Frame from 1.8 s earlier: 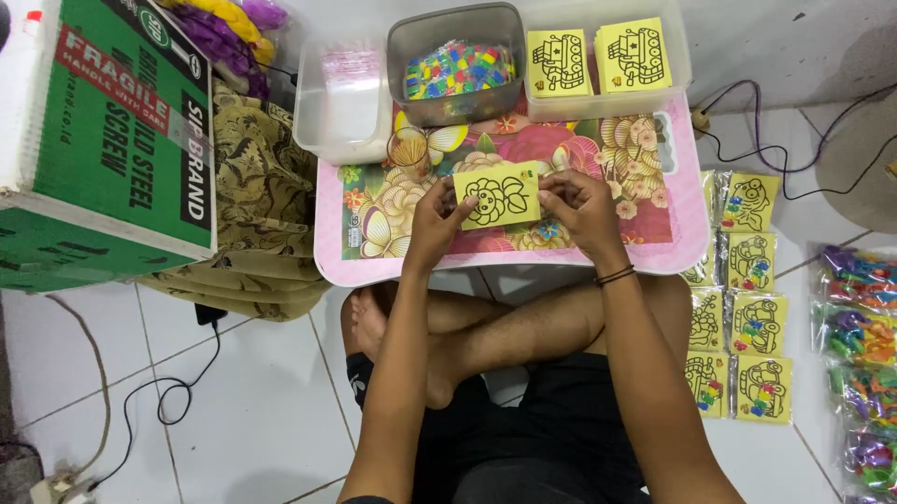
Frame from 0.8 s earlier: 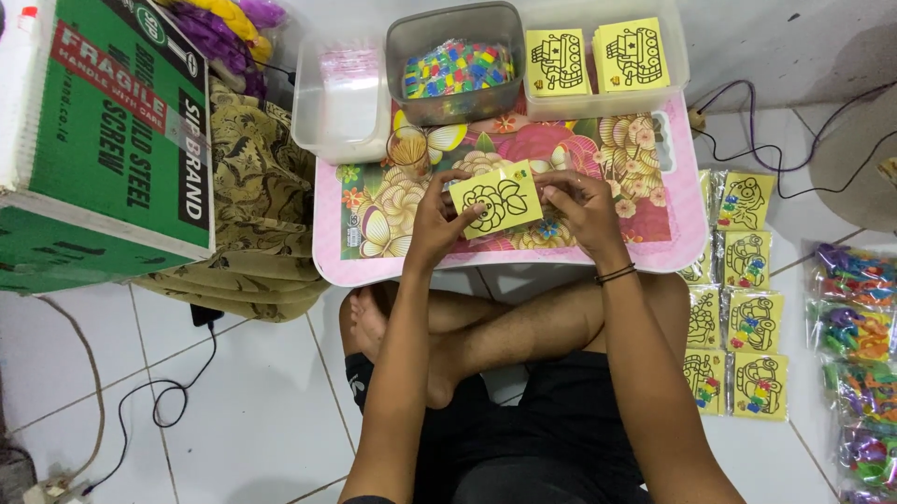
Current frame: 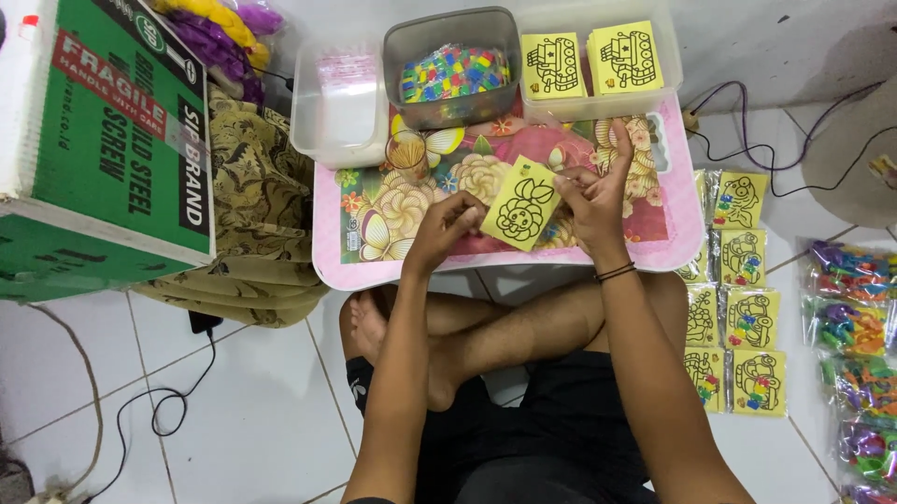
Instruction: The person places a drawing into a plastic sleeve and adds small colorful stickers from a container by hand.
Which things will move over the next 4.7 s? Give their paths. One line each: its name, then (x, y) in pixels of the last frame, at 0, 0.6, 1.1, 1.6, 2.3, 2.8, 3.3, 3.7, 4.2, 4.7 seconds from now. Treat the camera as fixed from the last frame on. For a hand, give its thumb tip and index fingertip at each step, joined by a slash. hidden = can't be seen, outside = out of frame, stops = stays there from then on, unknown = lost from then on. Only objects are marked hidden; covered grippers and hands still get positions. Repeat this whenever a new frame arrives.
yellow card with flower drawing: (521, 204) (518, 236) (516, 236) (518, 230) (521, 223) (521, 219) (517, 220) (520, 218) (515, 214) (521, 194)
clear plastic sleeve: (527, 193) (518, 222) (516, 222) (517, 217) (518, 212) (517, 208) (513, 209) (516, 207) (511, 203) (522, 185)
left hand: (478, 209)/(485, 217) (491, 216)/(487, 177) (487, 215)/(483, 179) (485, 203)/(485, 186) (490, 210)/(488, 208) (478, 198)/(486, 208) (475, 194)/(485, 206) (485, 206)/(484, 202) (481, 199)/(478, 199) (489, 207)/(473, 166)
right hand: (559, 176)/(623, 124) (532, 204)/(533, 174) (529, 203)/(532, 172) (534, 196)/(538, 195) (540, 188)/(546, 208) (538, 193)/(541, 200) (536, 194)/(540, 200) (539, 189)/(542, 199) (535, 203)/(542, 198) (545, 190)/(556, 159)

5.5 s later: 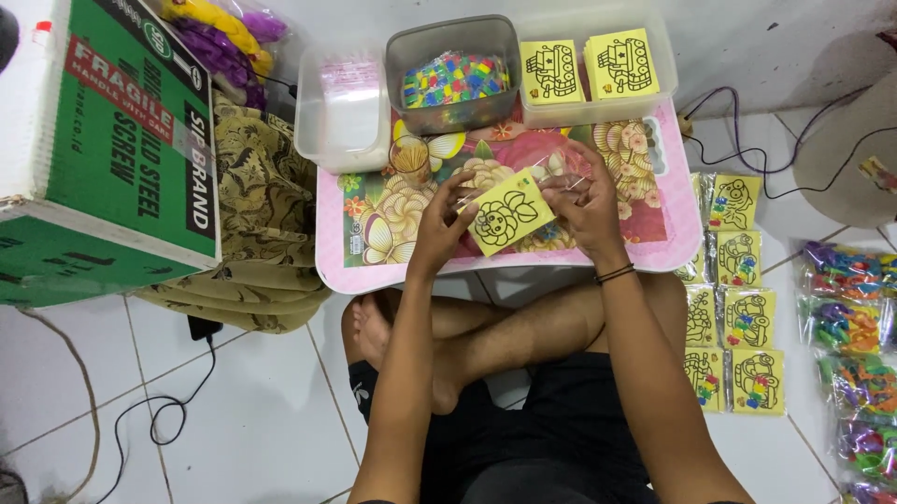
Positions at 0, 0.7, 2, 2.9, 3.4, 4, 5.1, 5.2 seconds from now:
yellow card with flower drawing: (509, 211) (500, 199) (495, 209) (596, 146) (623, 146) (593, 155) (597, 165) (591, 166)
clear plastic sleeve: (523, 200) (517, 191) (515, 204) (513, 201) (512, 200) (509, 199) (511, 182) (510, 184)
left hand: (477, 206)/(474, 174) (482, 206)/(477, 212) (462, 200)/(470, 194) (460, 194)/(465, 198) stops
right hand: (546, 193)/(575, 140) (561, 177)/(578, 157) (539, 199)/(543, 191) (612, 171)/(628, 148) (590, 168)/(609, 154) (581, 173)/(646, 134) (608, 172)/(649, 162) (601, 168)/(643, 158)

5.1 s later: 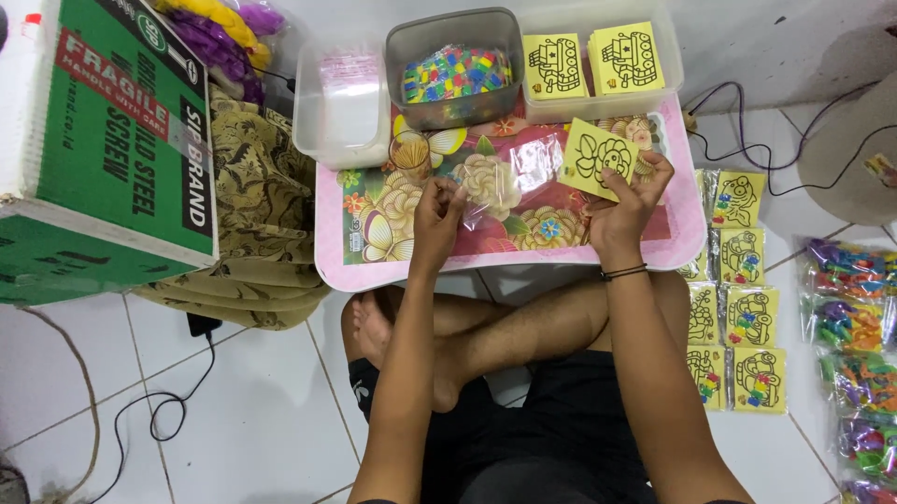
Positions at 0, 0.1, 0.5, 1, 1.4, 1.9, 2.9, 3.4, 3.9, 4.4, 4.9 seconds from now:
yellow card with flower drawing: (598, 161) (592, 163) (577, 165) (544, 181) (559, 173) (575, 164) (550, 185) (536, 189) (518, 189) (504, 196) (497, 196)
clear plastic sleeve: (512, 179) (511, 181) (507, 186) (491, 204) (485, 196) (488, 196) (487, 205) (498, 205) (507, 195) stops
left hand: (463, 189)/(461, 193) (464, 190)/(460, 193) (465, 192)/(461, 194) (471, 205)/(464, 218) (482, 207)/(473, 193) (480, 211)/(468, 193) (474, 206)/(470, 189) (481, 211)/(476, 189) (479, 209)/(475, 193) (476, 208)/(469, 183) (479, 211)/(468, 181)
right hand: (610, 169)/(651, 158) (603, 165)/(645, 154) (599, 164)/(593, 162) (536, 204)/(560, 185) (567, 175)/(573, 168) (583, 173)/(593, 162) (563, 183)/(587, 142) (548, 189)/(557, 167) (562, 185)/(561, 174) (556, 193)/(562, 176) (539, 202)/(560, 165)

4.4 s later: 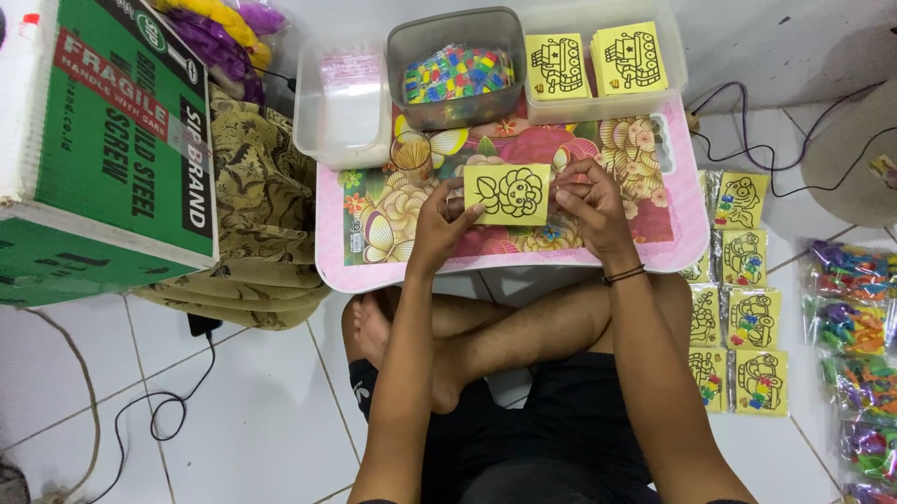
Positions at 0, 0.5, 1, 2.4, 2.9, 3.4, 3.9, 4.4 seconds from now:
yellow card with flower drawing: (506, 195) (500, 195) (491, 193) stops
left hand: (479, 207)/(471, 182) (481, 210)/(470, 180) (472, 201)/(474, 192) stops
right hand: (559, 192)/(565, 176) (541, 201)/(563, 164) (554, 188)/(573, 167) (424, 148)/(420, 155) (439, 157)/(430, 162) (432, 148)/(426, 151) (423, 141)/(423, 144) (424, 148)/(422, 154)

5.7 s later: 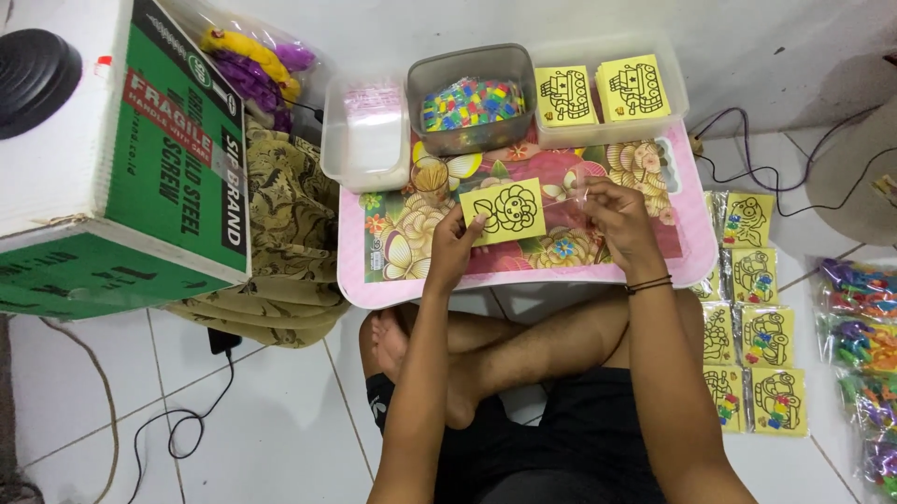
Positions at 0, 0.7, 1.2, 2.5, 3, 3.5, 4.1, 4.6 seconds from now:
small colorful sticker packet: hidden hidden hidden hidden hidden (502, 83) (523, 73) (593, 187)
left hand: (482, 212)/(484, 216) (476, 210)/(478, 211) (476, 211)/(478, 210) (480, 216)/(475, 200) stops
right hand: (578, 202)/(580, 195) (533, 205)/(539, 190) (517, 221)/(513, 212) (499, 108)/(489, 102) (465, 106)/(497, 138) (508, 93)/(494, 86) (525, 86)/(512, 69) (596, 192)/(603, 164)

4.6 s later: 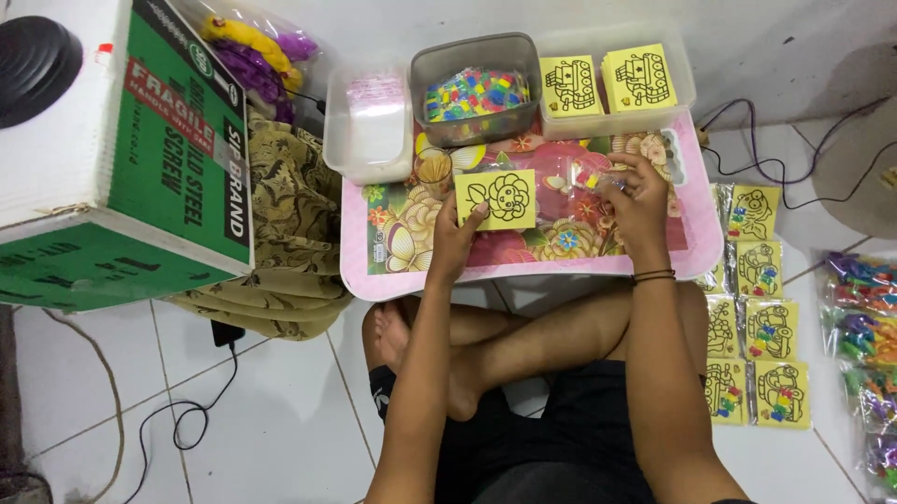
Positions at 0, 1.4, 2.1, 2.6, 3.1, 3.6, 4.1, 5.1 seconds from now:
yellow card with flower drawing: (495, 200) (505, 207) (508, 215) (505, 219) (506, 216) (497, 197) (537, 227) (527, 229)
clear plastic sleeve: (516, 199) (524, 206) (526, 213) (525, 216) (521, 213) (511, 189) (534, 215) (526, 219)
small colorful sticker packet: (600, 182) (560, 197) (505, 209) (507, 212) (503, 209) (490, 191) (538, 235) (528, 239)
left hand: (485, 205)/(480, 197) (496, 215)/(490, 203) (489, 211)/(490, 194) (497, 213)/(494, 209) (494, 213)/(493, 212) (482, 208)/(479, 197) (502, 218)/(493, 186) (495, 219)/(492, 188)
right hand: (603, 187)/(610, 158) (550, 205)/(562, 166) (522, 216)/(532, 201) (526, 215)/(539, 214) (537, 195)/(535, 188) (545, 197)/(570, 143) (563, 181)/(587, 143) (545, 196)/(546, 187)

